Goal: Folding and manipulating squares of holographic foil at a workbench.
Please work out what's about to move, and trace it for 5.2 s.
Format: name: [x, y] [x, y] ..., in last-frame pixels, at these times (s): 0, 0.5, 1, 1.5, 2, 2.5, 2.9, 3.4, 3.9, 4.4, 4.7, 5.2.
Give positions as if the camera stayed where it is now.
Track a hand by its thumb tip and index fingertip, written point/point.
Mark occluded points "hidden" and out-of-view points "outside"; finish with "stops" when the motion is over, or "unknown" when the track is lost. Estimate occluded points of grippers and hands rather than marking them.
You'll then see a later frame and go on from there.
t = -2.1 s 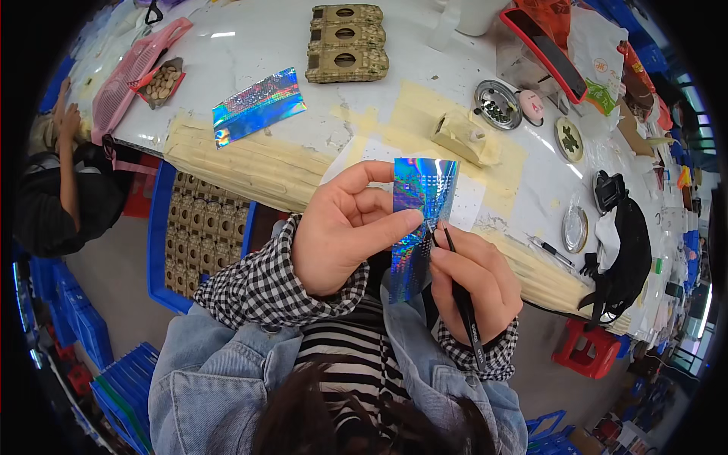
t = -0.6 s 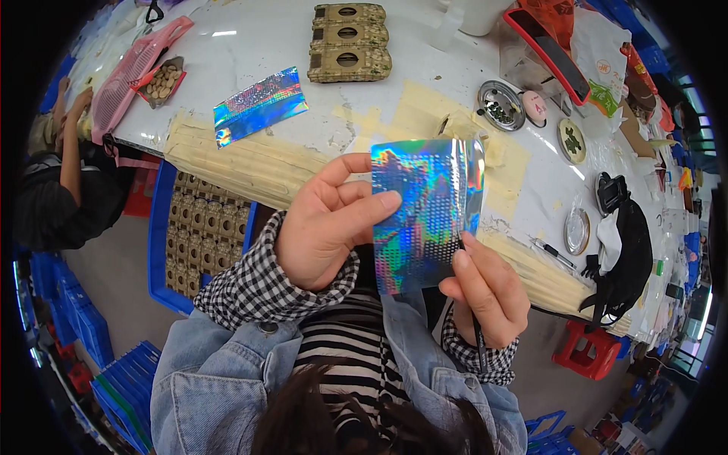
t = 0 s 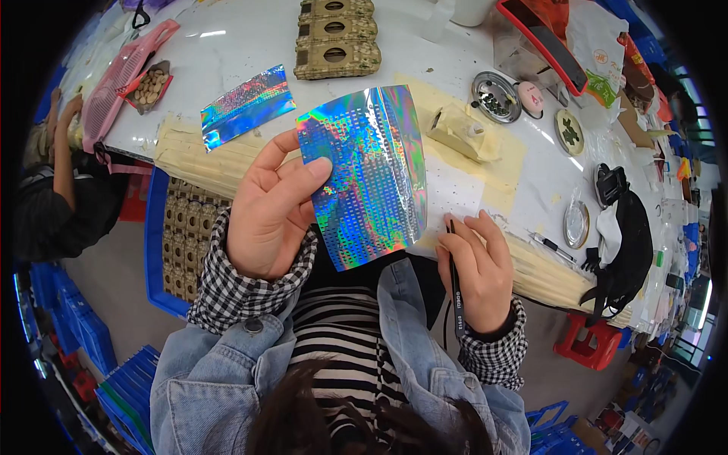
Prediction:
perforated holographic foil sheet: [364, 179] [401, 207] [420, 221] [415, 225] [422, 222] [425, 217] [371, 182] [391, 201] [436, 221] [430, 218] stops
black tweezers: [456, 287] [501, 302] [455, 304] [454, 302] [438, 299] [474, 310] [467, 279] [504, 281] [459, 312] [458, 306] [455, 307] [441, 302]
left hand: [318, 161]/[319, 125] [370, 198]/[383, 168] [402, 217]/[402, 183] [399, 217]/[400, 181] [399, 208]/[400, 178] [377, 199]/[387, 166] [322, 163]/[332, 139] [344, 185]/[362, 168] [410, 214]/[414, 197] [406, 211]/[414, 195] [403, 212]/[414, 196] [404, 203]/[414, 192]
right hand: [448, 246]/[451, 236] [473, 276]/[491, 265] [424, 274]/[436, 255] [422, 269]/[434, 250] [405, 277]/[417, 254] [433, 288]/[453, 260] [453, 250]/[459, 231] [482, 253]/[489, 246] [430, 282]/[436, 265] [433, 276]/[437, 257] [431, 274]/[435, 255] [408, 284]/[421, 256]

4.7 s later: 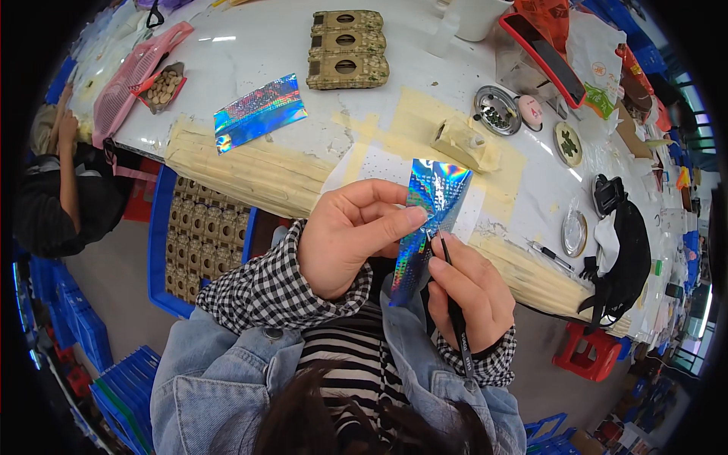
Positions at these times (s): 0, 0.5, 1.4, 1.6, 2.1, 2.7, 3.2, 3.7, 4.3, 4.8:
perforated holographic foil sheet: [430, 226] [428, 227] [372, 184] [376, 186] [381, 184] [431, 222] [426, 220] [424, 221] [422, 226] [422, 227]
black tweezers: [455, 308] [441, 303] [470, 283] [465, 286] [468, 292] [464, 316] [456, 305] [454, 303] [440, 312] [450, 315]
left hand: [407, 217]/[417, 202] [408, 208]/[417, 198] [316, 162]/[333, 144] [319, 163]/[335, 145] [332, 170]/[347, 149] [395, 201]/[409, 196] [402, 210]/[409, 198] [399, 213]/[407, 199] [400, 205]/[412, 200] [400, 209]/[412, 203]
right hand: [432, 277]/[437, 258] [411, 286]/[423, 258] [450, 260]/[464, 237] [449, 261]/[457, 243] [458, 267]/[461, 253] [423, 297]/[446, 270] [423, 277]/[439, 252] [422, 273]/[439, 248] [410, 282]/[423, 262] [414, 286]/[431, 264]

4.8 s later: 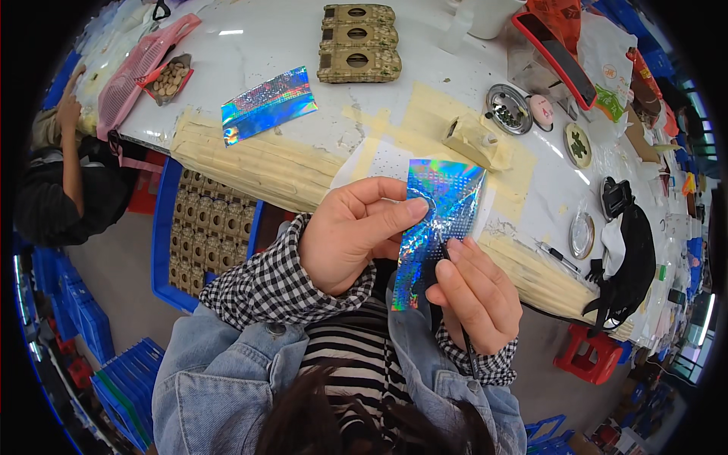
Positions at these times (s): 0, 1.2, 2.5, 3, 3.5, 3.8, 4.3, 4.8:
perforated holographic foil sheet: [435, 225] [380, 180] [456, 226] [447, 221] [445, 222] [441, 223] [440, 219] [439, 226]
black tweezers: [461, 315] [458, 286] [452, 320] [473, 318] [470, 311] [469, 305] [455, 305] [456, 311]
left hand: [413, 206]/[424, 200] [326, 148]/[341, 137] [421, 206]/[427, 202] [422, 230]/[435, 213] [423, 236]/[429, 193] [423, 236]/[430, 193] [418, 229]/[429, 190] [416, 232]/[428, 193]
right hand: [424, 285]/[442, 262] [453, 265]/[456, 249] [412, 360]/[427, 275] [440, 378]/[457, 268] [435, 278]/[451, 265] [436, 275]/[451, 262] [429, 269]/[445, 250] [429, 277]/[438, 256]

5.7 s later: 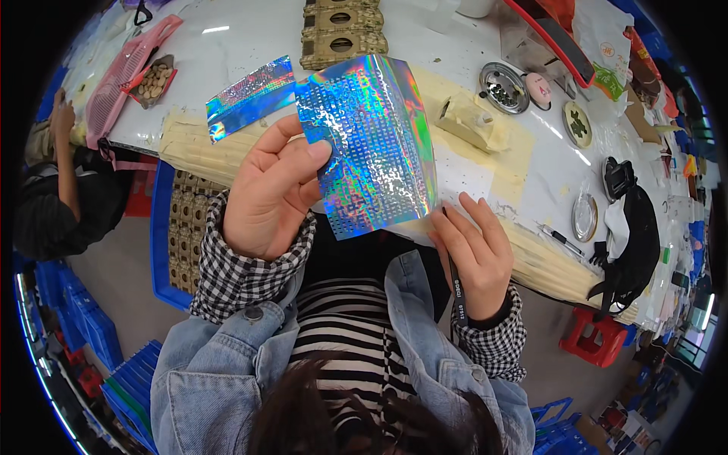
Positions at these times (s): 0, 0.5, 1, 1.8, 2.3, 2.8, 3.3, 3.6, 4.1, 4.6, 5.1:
perforated holographic foil sheet: [367, 146] [382, 167] [427, 206] [417, 205] [416, 207] [416, 208] [420, 208] stops
black tweezers: [453, 268] [506, 280] [468, 296] [466, 291] [466, 293] [465, 293] [468, 295] [471, 294] [470, 294] [457, 299] [447, 302]
left hand: [317, 143]/[324, 110] [346, 164]/[350, 130] [402, 216]/[400, 168] [404, 215]/[398, 169] [404, 216]/[398, 173] [404, 215]/[398, 175] [406, 213]/[401, 173] [409, 218]/[403, 171] [409, 219]/[399, 170] [408, 219]/[400, 170] [409, 214]/[403, 175]
right hand: [437, 232]/[444, 214] [464, 244]/[485, 222] [414, 276]/[441, 233] [416, 265]/[439, 224] [418, 263]/[440, 224] [419, 261]/[441, 223] [419, 267]/[449, 225] [419, 270]/[449, 224] [420, 268]/[446, 227] [414, 267]/[439, 229] [408, 272]/[426, 240]

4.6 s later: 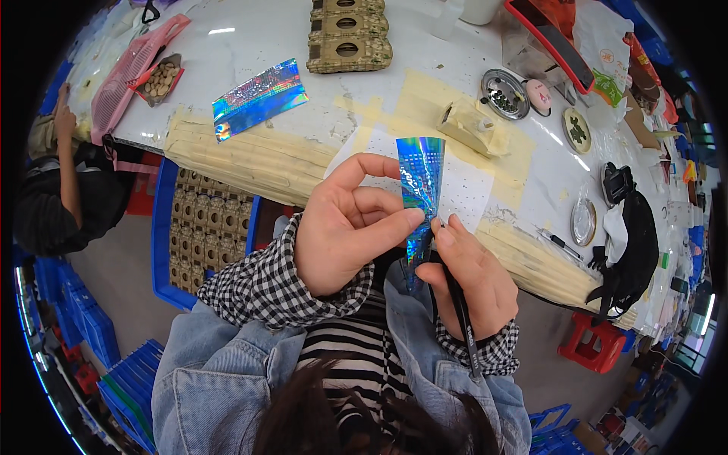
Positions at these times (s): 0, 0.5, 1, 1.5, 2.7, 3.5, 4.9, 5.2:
perforated holographic foil sheet: [422, 210] [426, 211] [425, 211] [434, 208] [352, 156] [344, 187] [473, 223] [466, 219]
black tweezers: [457, 298] [448, 301] [453, 304] [495, 291] [555, 259] [569, 42] [545, 275] [539, 274]
left hand: [411, 219]/[403, 172] [411, 215]/[406, 177] [411, 215]/[408, 178] [398, 204]/[395, 168] [293, 148]/[299, 114] [289, 187]/[292, 145] [404, 236]/[413, 205] [406, 228]/[416, 196]
right hand: [416, 267]/[441, 229] [409, 272]/[427, 240] [412, 278]/[428, 243] [454, 277]/[471, 241] [534, 224]/[529, 215] [538, 41]/[562, 33] [511, 237]/[539, 258] [505, 227]/[534, 251]

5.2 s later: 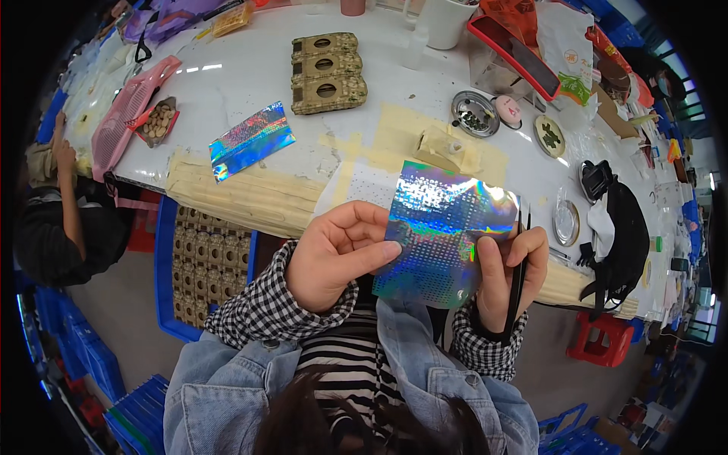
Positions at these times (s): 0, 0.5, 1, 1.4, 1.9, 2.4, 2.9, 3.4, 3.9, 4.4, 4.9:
perforated holographic foil sheet: [442, 235] [437, 228] [417, 220] [408, 220] [402, 216] [401, 216] [400, 214] [408, 209] [398, 213] stops
black tweezers: [518, 276] [510, 271] [458, 303] [445, 306] [433, 305] [431, 304] [428, 302] [434, 301] [434, 304] [426, 303] [428, 308]
left hand: [389, 249]/[396, 220] [384, 243]/[388, 213] [386, 243]/[376, 196] [391, 245]/[379, 191] [384, 241]/[373, 191] [385, 242]/[371, 196] [383, 240]/[372, 200] [381, 232]/[369, 196] stops
right hand: [480, 239]/[510, 256] [477, 235]/[503, 249] [416, 307]/[459, 247] [395, 309]/[415, 262] [385, 304]/[403, 265] [382, 299]/[403, 260] [381, 298]/[402, 257] [393, 285]/[404, 253] [392, 275]/[411, 254] [389, 276]/[406, 257] [389, 278]/[402, 261]

